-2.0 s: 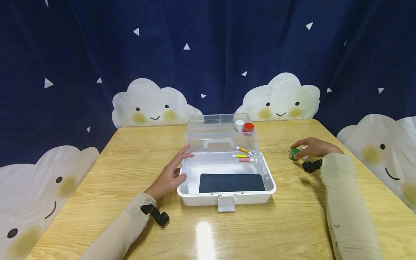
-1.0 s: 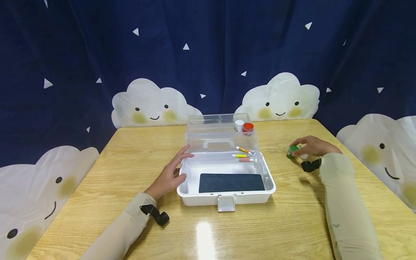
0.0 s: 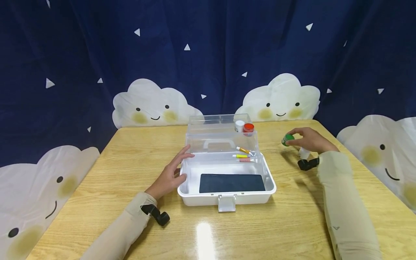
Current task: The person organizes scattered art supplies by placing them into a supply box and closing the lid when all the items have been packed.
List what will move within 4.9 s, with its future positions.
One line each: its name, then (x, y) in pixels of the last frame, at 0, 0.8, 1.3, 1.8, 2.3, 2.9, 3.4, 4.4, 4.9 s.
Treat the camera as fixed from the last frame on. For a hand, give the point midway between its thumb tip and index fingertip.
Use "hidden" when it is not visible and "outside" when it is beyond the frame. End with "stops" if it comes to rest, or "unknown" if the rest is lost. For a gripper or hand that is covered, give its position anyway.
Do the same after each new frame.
green-lidded paint jar: (288, 140) (286, 131) (283, 127) (281, 124) (275, 121) (262, 117) (252, 115) (238, 121) (235, 124)
right hand: (287, 140) (285, 130) (283, 127) (281, 124) (276, 120) (263, 116) (253, 114) (238, 121) (235, 124)

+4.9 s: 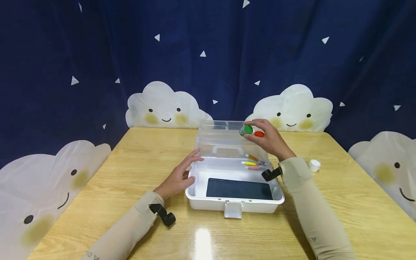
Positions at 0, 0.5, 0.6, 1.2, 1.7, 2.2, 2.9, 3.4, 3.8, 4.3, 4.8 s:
right hand: (246, 130) (246, 132) (245, 133) (245, 134) (244, 134) (243, 134) (243, 134) (243, 134) (244, 135) (248, 135) (260, 131)

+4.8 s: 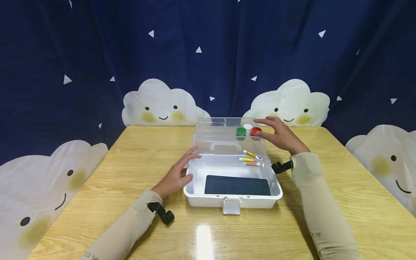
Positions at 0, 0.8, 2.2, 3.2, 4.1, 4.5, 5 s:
right hand: (257, 128) (274, 126) (294, 134) (307, 145) (309, 150) (309, 153) (309, 155)

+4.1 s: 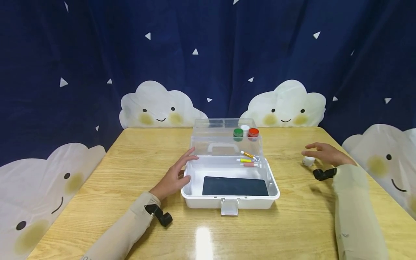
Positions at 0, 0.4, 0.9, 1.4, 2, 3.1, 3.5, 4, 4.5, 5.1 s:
white paint jar: (308, 160) (308, 160) (308, 160) (308, 160) (308, 160) (308, 160) (307, 158) (305, 156) (301, 150) (298, 142)
right hand: (306, 150) (305, 153) (306, 155) (306, 157) (306, 160) (306, 161) (306, 160) (304, 157) (299, 150) (297, 143)

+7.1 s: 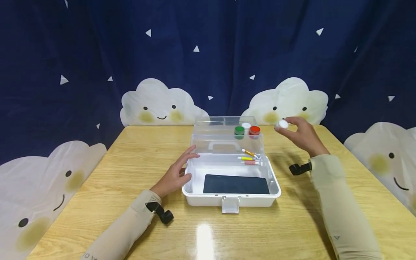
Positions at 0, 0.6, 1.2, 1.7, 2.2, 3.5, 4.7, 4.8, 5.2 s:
white paint jar: (281, 126) (274, 120) (263, 119) (255, 117) (246, 117) (231, 121) (228, 127) stops
right hand: (280, 126) (273, 122) (263, 120) (254, 119) (247, 118) (231, 125) (228, 128) stops

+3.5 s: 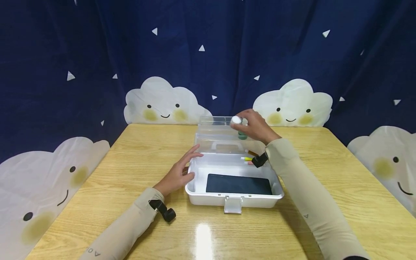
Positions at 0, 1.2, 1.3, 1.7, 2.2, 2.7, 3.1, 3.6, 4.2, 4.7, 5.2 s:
right hand: (235, 125) (232, 128) (233, 128) (233, 129) (235, 129) (234, 129) (233, 128) (236, 125) (251, 122) (261, 122) (269, 120)

